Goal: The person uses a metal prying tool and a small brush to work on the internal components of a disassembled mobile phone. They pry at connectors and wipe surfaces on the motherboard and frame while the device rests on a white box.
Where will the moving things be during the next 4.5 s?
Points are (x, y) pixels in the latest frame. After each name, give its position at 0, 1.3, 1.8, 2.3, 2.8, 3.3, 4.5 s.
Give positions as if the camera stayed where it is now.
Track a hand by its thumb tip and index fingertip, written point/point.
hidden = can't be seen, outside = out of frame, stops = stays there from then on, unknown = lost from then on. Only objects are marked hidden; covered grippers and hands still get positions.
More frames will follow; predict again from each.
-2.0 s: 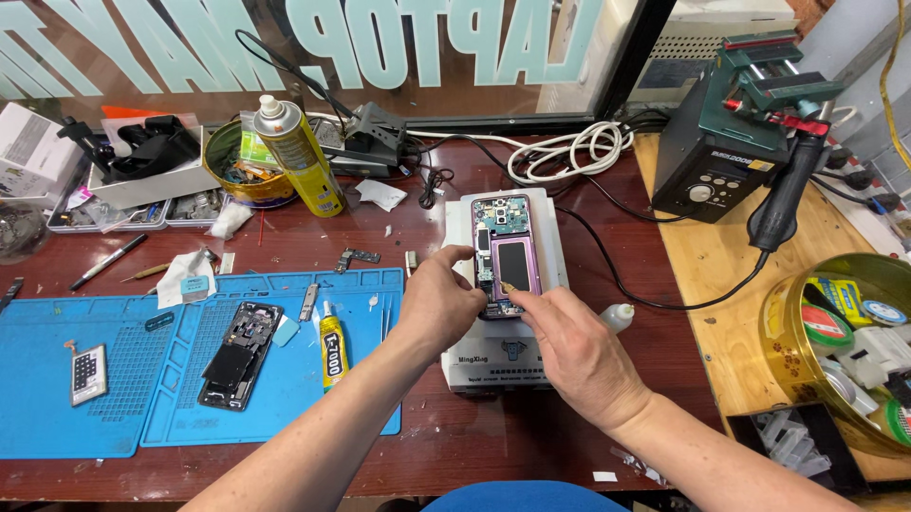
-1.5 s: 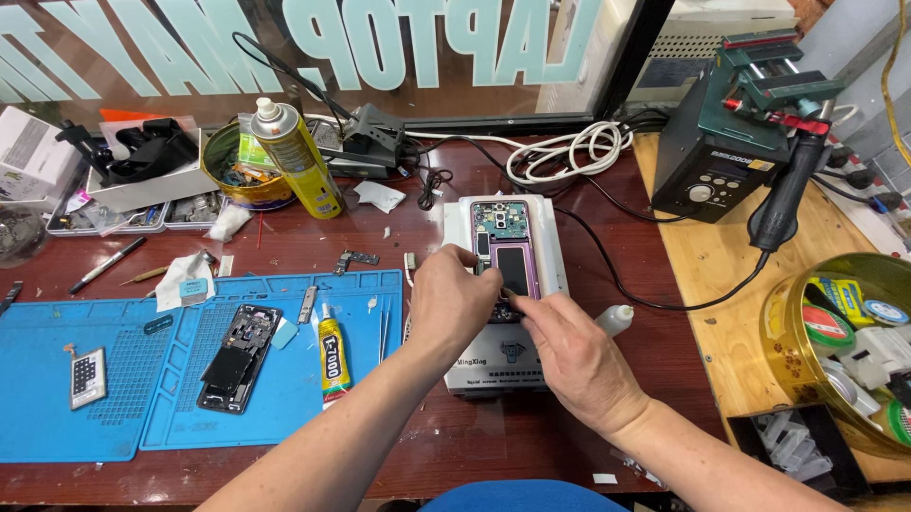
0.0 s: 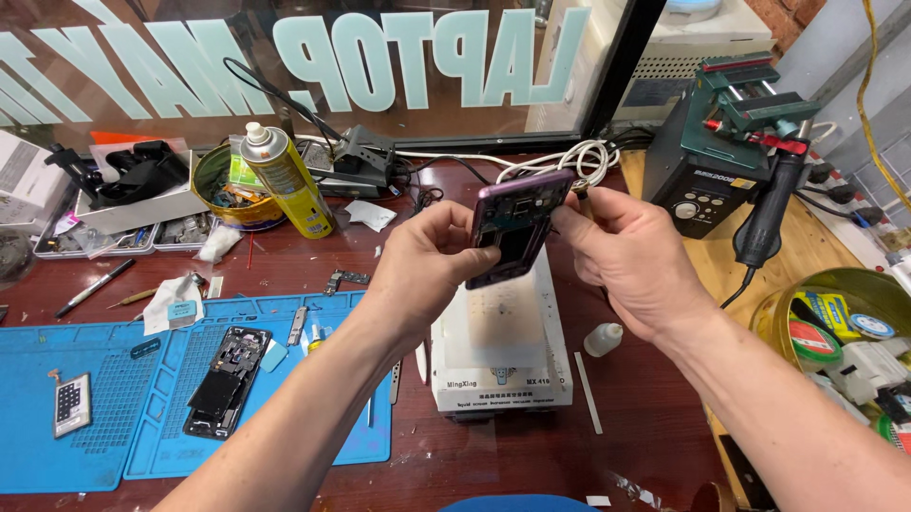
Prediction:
purple opened smartphone: (515, 228) (500, 295) (500, 295) (500, 295) (484, 283) (493, 271) (499, 253)
brass precision screwdriver: (582, 196) (540, 248) (558, 230) (543, 221) (536, 226) (550, 216) (560, 161)
left hand: (495, 252)/(488, 240) (431, 283)/(430, 277) (360, 324)/(358, 318) (424, 250)/(418, 249) (464, 251)/(452, 267) (491, 237)/(478, 242) (477, 188)/(492, 196)
right hand: (564, 216)/(559, 217) (519, 253)/(531, 260) (553, 233)/(546, 238) (509, 227)/(506, 229) (518, 240)/(521, 250) (527, 227)/(526, 236) (526, 169)/(525, 182)

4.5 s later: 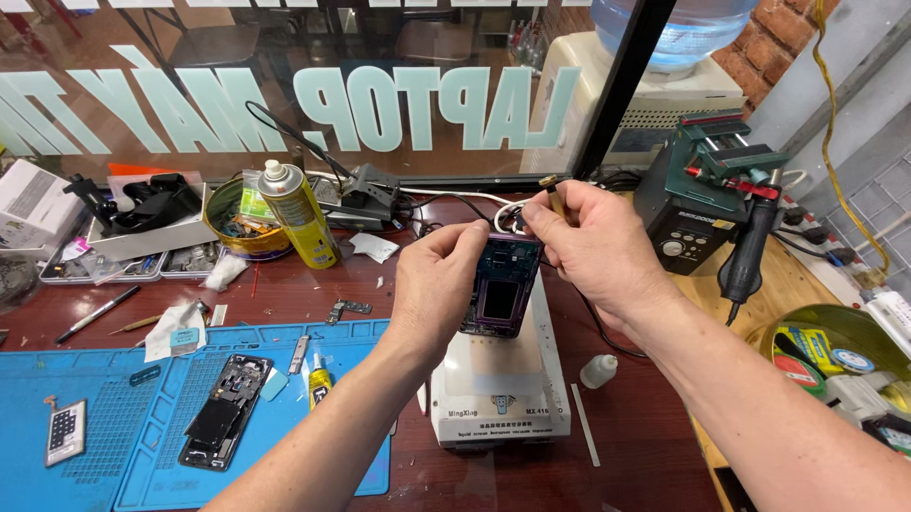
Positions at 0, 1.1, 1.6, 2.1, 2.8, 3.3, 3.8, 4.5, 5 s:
purple opened smartphone: (503, 284) (513, 263) (510, 260) (505, 279) (490, 322) (485, 329) (481, 326) (481, 327) (495, 325)
brass precision screwdriver: (557, 203) (541, 206) (538, 211) (553, 210) (548, 241) (527, 320) (515, 333) (524, 326) (611, 403)
left hand: (482, 225)/(495, 233) (547, 271)/(498, 199) (538, 259)/(497, 225) (523, 254)/(492, 225) (490, 264)/(482, 263) (471, 259)/(475, 253) (480, 259)/(498, 263) (472, 257)/(487, 258) (478, 263)/(490, 262)
right hand: (526, 210)/(525, 221) (515, 210)/(525, 209) (513, 213)/(528, 217) (519, 209)/(525, 217) (531, 243)/(542, 252) (513, 318)/(523, 322) (500, 336)/(511, 336) (507, 328)/(515, 330) (604, 375)/(596, 379)

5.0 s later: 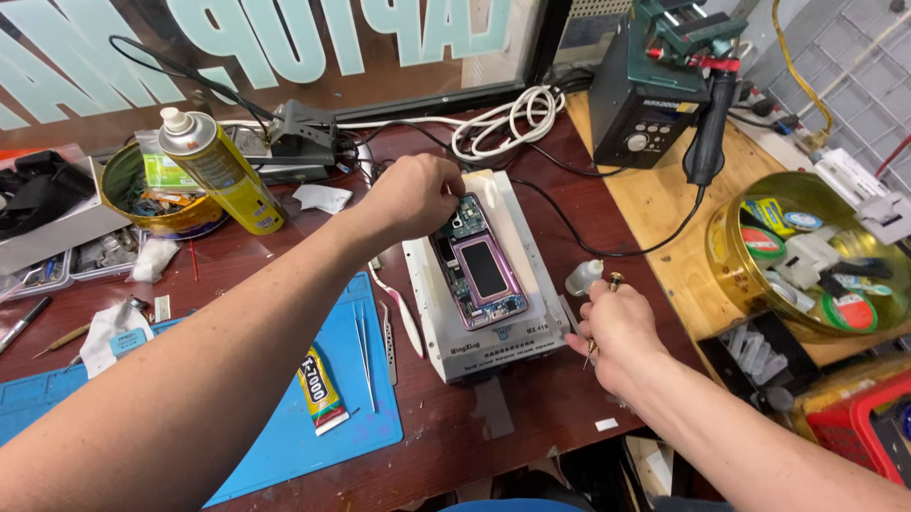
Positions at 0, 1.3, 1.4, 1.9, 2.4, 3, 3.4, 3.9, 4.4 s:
purple opened smartphone: (477, 262) (464, 265) (464, 265) (479, 278) (510, 261) (508, 249) (477, 288) stops
brass precision screwdriver: (604, 313) (561, 237) (559, 223) (544, 171) (526, 162) (547, 144) (470, 163) (418, 240) (440, 215)
small SIM card tray: hidden hidden hidden hidden (519, 180) (538, 174) (451, 201) (207, 343) hidden
left hand: (444, 197)/(456, 193) (422, 188)/(432, 187) (419, 193)/(415, 197) (504, 221)/(431, 196) (536, 234)/(479, 163) (535, 241)/(492, 194) (441, 211)/(438, 215) (214, 348)/(209, 346) (265, 290)/(266, 290)
right hand: (593, 287)/(586, 293) (539, 236)/(538, 244) (536, 232)/(534, 223) (526, 182)/(539, 189) (512, 188)/(528, 186) (526, 165)/(537, 171) (450, 189)/(456, 197) (404, 260)/(403, 259) (417, 223)/(409, 228)

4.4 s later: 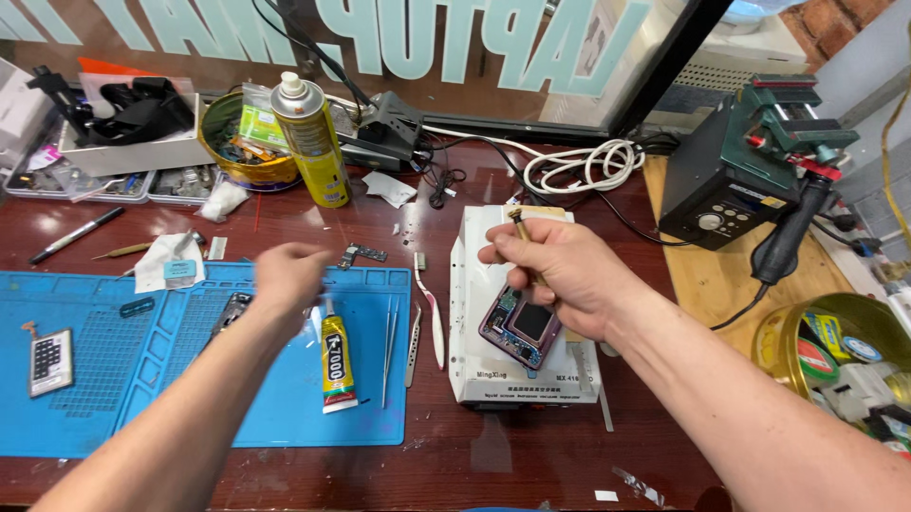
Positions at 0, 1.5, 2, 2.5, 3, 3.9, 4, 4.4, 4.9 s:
purple opened smartphone: (527, 316) (527, 295) (529, 288) (529, 294) stops
brass precision screwdriver: (524, 236) (616, 249) (598, 228) (599, 240) (603, 251) (573, 222) (565, 224) (554, 228) (576, 226)
left hand: (330, 257)/(329, 258) (400, 271)/(400, 271) (503, 328)/(493, 324) (502, 308)/(495, 300) (513, 289)/(506, 285) (517, 287)/(505, 270) (513, 287)/(506, 270) (512, 290)/(507, 271) (520, 284)/(497, 263)
right hand: (501, 237)/(490, 240) (594, 260)/(593, 264) (576, 237)/(578, 246) (578, 247)/(576, 252) (578, 259)/(576, 257) (570, 252)/(575, 242) (570, 249)/(570, 238) (563, 252)/(575, 236) (566, 251)/(574, 247)

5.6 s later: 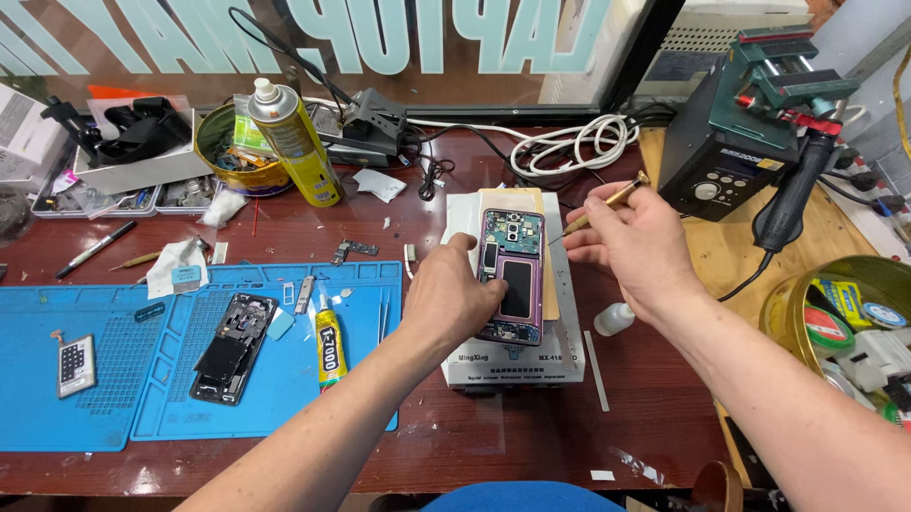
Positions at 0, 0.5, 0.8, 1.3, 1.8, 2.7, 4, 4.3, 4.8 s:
brass precision screwdriver: (598, 209) (630, 364) (631, 347) (612, 230) (586, 210) (545, 227) hidden hidden hidden
left hand: (499, 287)/(465, 243) (472, 263)/(461, 239) (463, 262)/(454, 239) (470, 248)/(462, 230) (497, 278)/(474, 238) (492, 277)/(477, 242) (495, 275)/(475, 244) (506, 279)/(492, 272) (508, 282)/(501, 279)
right hand: (594, 202)/(592, 199) (631, 386)/(646, 388) (626, 365)/(636, 353) (609, 222)/(606, 232) (569, 219)/(599, 154) (551, 227)/(548, 217) (545, 218)/(525, 202) (530, 234)/(536, 205) (542, 219)/(532, 200)

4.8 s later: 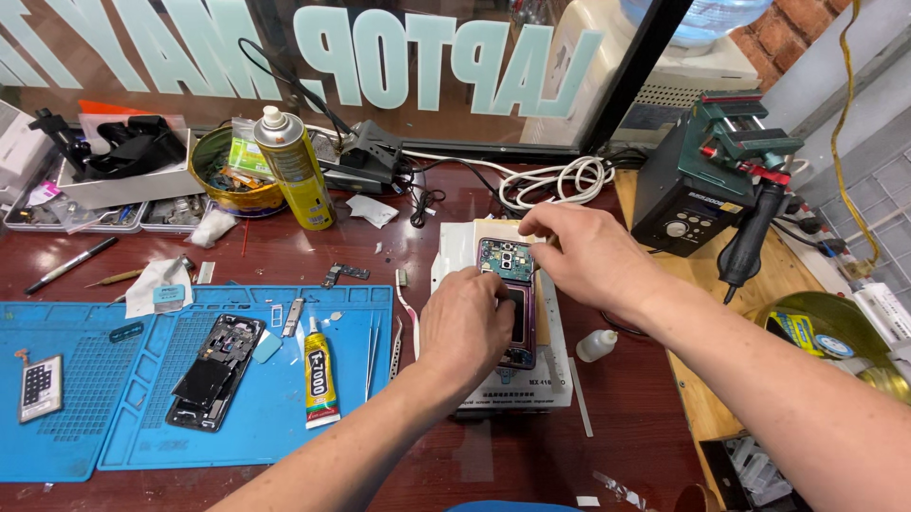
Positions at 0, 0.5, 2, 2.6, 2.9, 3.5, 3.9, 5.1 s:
brass precision screwdriver: hidden hidden (588, 246) (582, 238) (550, 268) hidden hidden hidden
flat metal prying strip: (581, 397) (581, 397) (581, 397) (581, 397) (581, 397) (581, 397) (581, 397) (611, 311)
left hand: (503, 306)/(496, 304) (505, 288)/(509, 273) (456, 233)/(458, 225) (430, 220)/(434, 208) (427, 241)/(430, 234) (433, 251)/(431, 243) (461, 255)/(460, 245) (480, 275)/(476, 263)
right hand: (536, 248)/(527, 230) (550, 248)/(538, 233) (589, 230)/(590, 217) (599, 233)/(604, 230) (558, 274)/(564, 281) (551, 292)/(541, 280) (634, 318)/(652, 337) (605, 328)/(601, 321)

